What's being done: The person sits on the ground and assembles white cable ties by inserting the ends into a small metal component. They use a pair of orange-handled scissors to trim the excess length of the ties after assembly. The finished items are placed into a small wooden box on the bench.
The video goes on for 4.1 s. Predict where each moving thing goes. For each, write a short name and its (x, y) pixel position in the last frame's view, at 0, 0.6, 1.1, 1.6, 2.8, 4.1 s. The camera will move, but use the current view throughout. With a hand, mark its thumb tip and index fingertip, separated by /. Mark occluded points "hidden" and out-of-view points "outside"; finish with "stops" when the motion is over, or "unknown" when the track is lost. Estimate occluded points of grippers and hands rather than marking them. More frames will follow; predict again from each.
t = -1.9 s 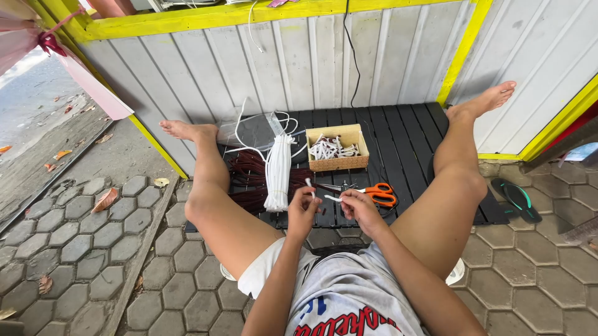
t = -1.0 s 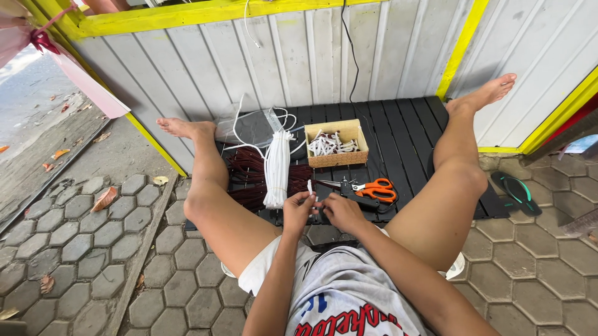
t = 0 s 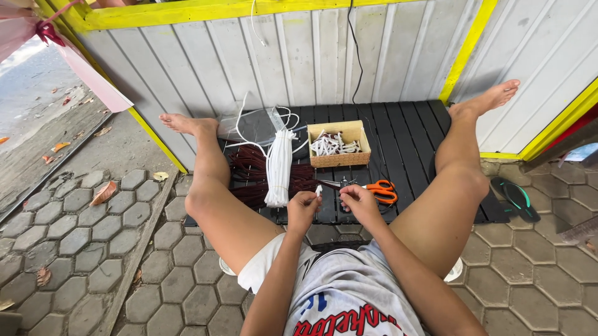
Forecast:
right hand: (342, 196)/(339, 193) (342, 193)/(343, 188) (345, 190)/(344, 184) (339, 193)/(341, 189) (338, 196)/(339, 193) (335, 194)/(333, 204)

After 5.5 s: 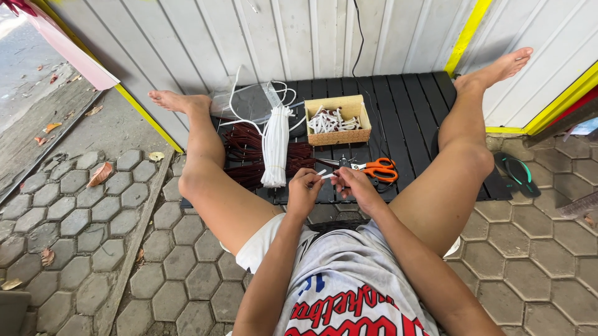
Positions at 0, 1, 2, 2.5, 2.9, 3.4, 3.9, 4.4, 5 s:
small white pipe-cleaner-like tie piece: (325, 175) (328, 176) (327, 176) (318, 173) (330, 180) (325, 176) (326, 176) (324, 175) (301, 163)
left hand: (322, 179)/(321, 178) (330, 181)/(330, 179) (325, 181)/(326, 180) (315, 178)/(315, 179) (329, 183)/(329, 183) (320, 181)/(320, 182) (320, 181)/(320, 182) (318, 180)/(318, 181) (305, 170)/(307, 174)
right hand: (340, 167)/(332, 177) (336, 175)/(333, 172) (339, 171)/(337, 176) (326, 194)/(327, 199) (345, 167)/(345, 184) (337, 175)/(337, 173) (339, 174)/(338, 172) (348, 169)/(347, 170) (333, 190)/(332, 186)

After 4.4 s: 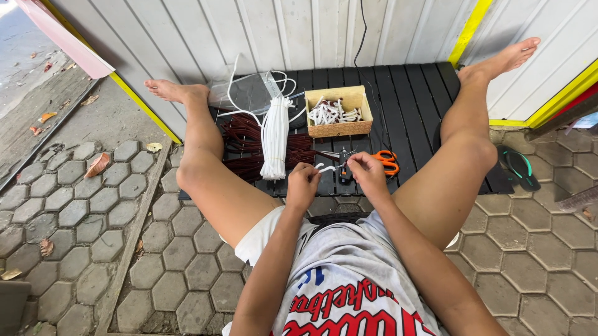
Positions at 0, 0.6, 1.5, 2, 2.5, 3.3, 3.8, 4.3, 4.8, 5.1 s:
small white pipe-cleaner-like tie piece: (324, 168) (301, 155) (299, 156) (299, 156) (290, 156) stops
left hand: (318, 173)/(318, 174) (305, 163)/(307, 167) (303, 162)/(306, 166) (303, 163)/(305, 166) (292, 160)/(297, 163) (296, 160)/(298, 163) stops
right hand: (349, 162)/(347, 163) (333, 183)/(332, 179) (343, 177)/(339, 184) (369, 154)/(357, 151) (364, 156)/(361, 169) (348, 171)/(345, 167) (345, 175)/(339, 163) (336, 176)/(336, 181) (338, 186)/(348, 188) (334, 191)/(332, 183)

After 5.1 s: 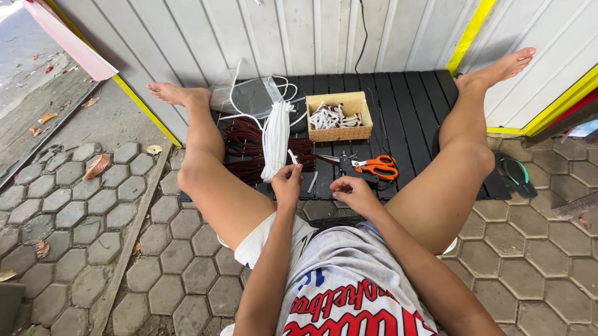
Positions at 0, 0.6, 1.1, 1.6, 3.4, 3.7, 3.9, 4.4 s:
small white pipe-cleaner-like tie piece: (293, 159) (291, 158) (303, 157) (332, 174) (49, 110) (143, 121) (197, 128) (289, 161)
left hand: (298, 165)/(299, 167) (295, 164)/(298, 166) (308, 166)/(310, 166) (332, 180)/(331, 179) (43, 116)/(43, 117) unknown
right hand: (333, 194)/(331, 187) (340, 210)/(336, 205) (330, 194)/(328, 185) (337, 177)/(336, 178) (363, 216)/(360, 214) (333, 203)/(325, 199) (304, 180)/(302, 177) (312, 171)/(312, 170)

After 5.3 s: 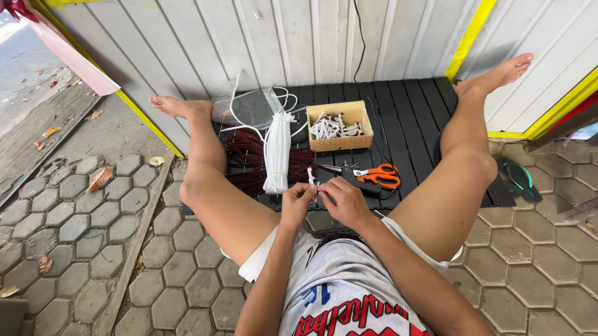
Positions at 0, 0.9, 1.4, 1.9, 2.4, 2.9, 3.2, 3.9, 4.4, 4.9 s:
right hand: (323, 190)/(319, 192) (327, 190)/(323, 187) (322, 191)/(319, 188) (332, 183)/(332, 182) (330, 182)/(331, 180) (333, 181)/(328, 179) (337, 177)/(333, 177) (331, 184)/(329, 179) stops

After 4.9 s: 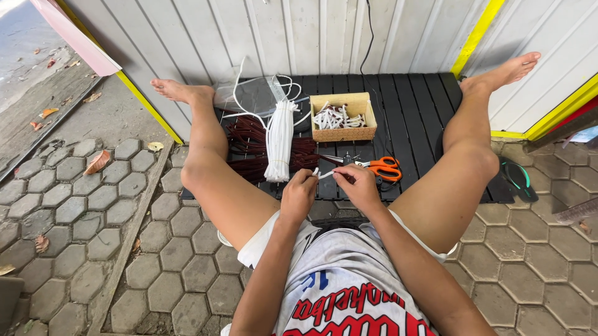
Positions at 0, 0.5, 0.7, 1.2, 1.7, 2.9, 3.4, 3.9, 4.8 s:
right hand: (335, 173)/(333, 170) (340, 169)/(330, 169) (337, 172)/(328, 177) (334, 174)/(327, 180) (334, 174)/(333, 183) (329, 178)/(330, 173) (331, 175)/(331, 172) (327, 179)/(329, 167) (335, 174)/(332, 184)

